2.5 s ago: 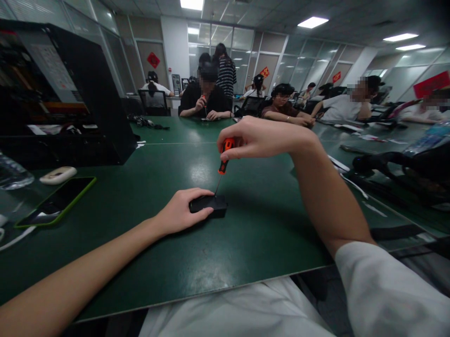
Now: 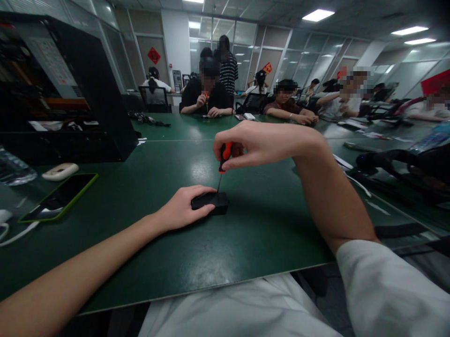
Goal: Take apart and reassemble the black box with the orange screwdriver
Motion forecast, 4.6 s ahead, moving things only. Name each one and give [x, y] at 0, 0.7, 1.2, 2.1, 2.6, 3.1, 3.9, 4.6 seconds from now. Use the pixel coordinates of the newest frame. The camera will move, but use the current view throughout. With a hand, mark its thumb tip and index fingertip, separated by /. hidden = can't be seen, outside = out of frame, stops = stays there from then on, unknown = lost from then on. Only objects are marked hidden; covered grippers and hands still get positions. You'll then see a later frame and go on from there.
orange and black screwdriver: [223, 166] [222, 165] [223, 165] [225, 165] [223, 163] [223, 164] [212, 175] [209, 173]
left hand: [213, 206]/[217, 193] [213, 209]/[216, 192] [213, 208]/[216, 193] [231, 175]/[233, 171] [224, 174]/[227, 170] [222, 177]/[225, 169] [209, 190]/[215, 181] [210, 185]/[213, 182]
right hand: [225, 167]/[218, 163] [222, 159]/[216, 154] [225, 153]/[219, 154] [226, 147]/[223, 156] [224, 150]/[218, 155] [223, 158]/[220, 159] [217, 166]/[211, 171] [212, 164]/[202, 173]

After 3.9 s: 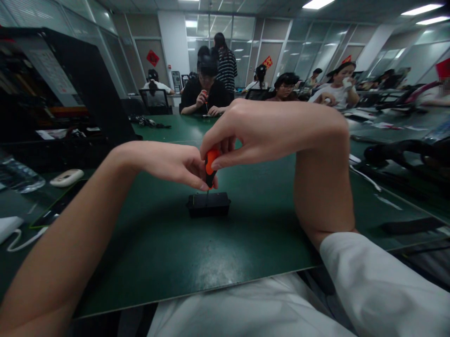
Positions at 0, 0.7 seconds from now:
right hand: [213, 168]/[208, 173] [207, 167]/[199, 176]

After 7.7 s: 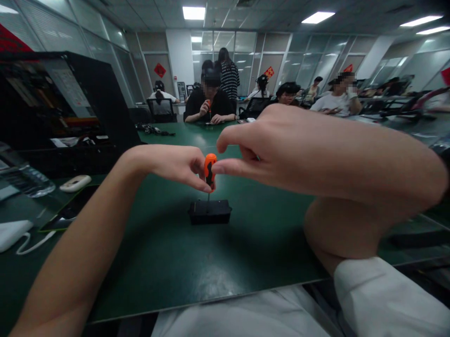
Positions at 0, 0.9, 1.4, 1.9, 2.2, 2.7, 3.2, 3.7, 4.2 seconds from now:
orange and black screwdriver: [210, 180] [211, 178] [216, 196] [270, 191] [260, 195] [261, 195] [260, 195] [260, 194] [257, 205]
left hand: [209, 194]/[212, 192] [213, 201]/[217, 196] [209, 204]/[218, 200] [222, 219]/[223, 205] stops
right hand: [211, 175]/[234, 167] [210, 177]/[213, 184] [214, 196]/[218, 200] [271, 193]/[266, 199] [262, 198]/[260, 203] [263, 200]/[263, 205] [262, 199]/[261, 205] [263, 200]/[263, 205] [264, 212]/[259, 216]

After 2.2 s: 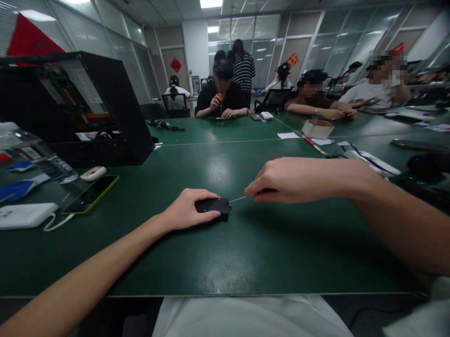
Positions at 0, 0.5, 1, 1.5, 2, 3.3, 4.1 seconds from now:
orange and black screwdriver: [258, 195] [259, 195] [258, 195] [258, 194] [254, 206] [245, 196] [242, 190]
left hand: [220, 215]/[222, 202] [220, 215]/[221, 202] [220, 215]/[222, 202] [220, 215]/[222, 202] [221, 214]/[222, 202] [222, 215]/[222, 201] [208, 212]/[212, 199]
right hand: [259, 199]/[258, 204] [260, 201]/[261, 206] [260, 200]/[259, 205] [260, 200]/[262, 206] [261, 214]/[256, 217] [241, 209]/[251, 206] [240, 195]/[248, 192]

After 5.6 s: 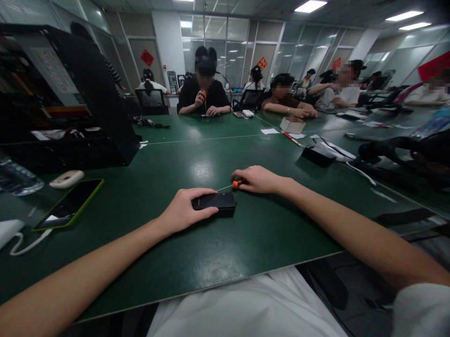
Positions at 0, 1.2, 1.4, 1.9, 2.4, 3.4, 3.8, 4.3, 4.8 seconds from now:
orange and black screwdriver: [236, 184] [239, 205] stops
flat black box lid: [214, 200] [213, 201] [213, 200] [213, 199] [213, 200] [212, 190] stops
left hand: [217, 210]/[217, 195] [209, 213]/[211, 195] [204, 210]/[206, 196] [204, 211]/[206, 196] [204, 209]/[206, 197] [200, 188]/[191, 204] [209, 207]/[208, 178] [211, 211]/[208, 175] [211, 211]/[209, 177]
right hand: [237, 187]/[232, 180] [226, 211]/[223, 199] [225, 208]/[221, 197] [225, 208]/[220, 196] [225, 207]/[220, 197] [225, 189]/[222, 192] [224, 190]/[219, 189] [225, 190]/[219, 187] [225, 192]/[215, 184]

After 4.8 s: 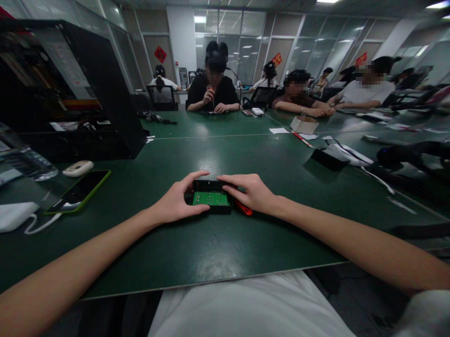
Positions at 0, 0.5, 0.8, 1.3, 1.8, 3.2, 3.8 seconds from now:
black box with green circuit board: [212, 202] [212, 203] [211, 203] [211, 202] [211, 203] [293, 169] [368, 183]
flat black box lid: [211, 185] [211, 186] [211, 186] [212, 186] [211, 186] [199, 174] [203, 177]
left hand: [209, 208]/[209, 174] [210, 208]/[212, 181] [209, 208]/[211, 181] [208, 207]/[210, 180] [207, 208]/[211, 183] [192, 172]/[193, 171] [198, 176]/[198, 174]
right hand: [225, 190]/[214, 181] [225, 189]/[214, 181] [226, 190]/[215, 180] [227, 190]/[215, 179] [230, 191]/[216, 180] [292, 175]/[285, 156] [364, 186]/[375, 180]

